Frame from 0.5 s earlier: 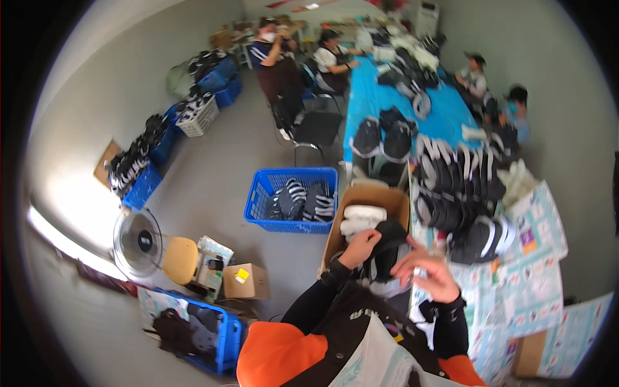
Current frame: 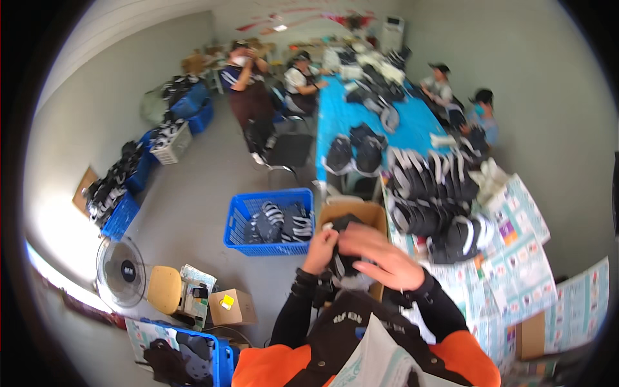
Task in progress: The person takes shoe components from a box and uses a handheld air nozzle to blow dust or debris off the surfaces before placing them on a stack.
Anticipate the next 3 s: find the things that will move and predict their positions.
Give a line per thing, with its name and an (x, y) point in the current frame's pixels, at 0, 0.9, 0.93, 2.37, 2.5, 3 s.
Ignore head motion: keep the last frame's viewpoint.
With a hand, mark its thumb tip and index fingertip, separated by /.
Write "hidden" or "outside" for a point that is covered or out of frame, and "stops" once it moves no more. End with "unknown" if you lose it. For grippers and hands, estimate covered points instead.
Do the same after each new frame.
black shoe upper: (346, 247) (310, 278) (310, 278) hidden hidden hidden
black shoe upper with white lining: hidden (456, 246) (453, 251) (428, 321) (427, 324) (429, 318)
black handheld air nozzle: hidden hidden hidden (431, 386) outside (442, 370)
left hand: (338, 233)/(339, 236) (386, 230)/(391, 233) (388, 232)/(393, 237) (431, 298)/(429, 304) (430, 299)/(427, 305) (435, 299)/(428, 304)
right hand: (364, 266)/(355, 247) (458, 256)/(456, 257) (456, 260)/(453, 260) (415, 386)/outside outside (433, 379)/(437, 373)

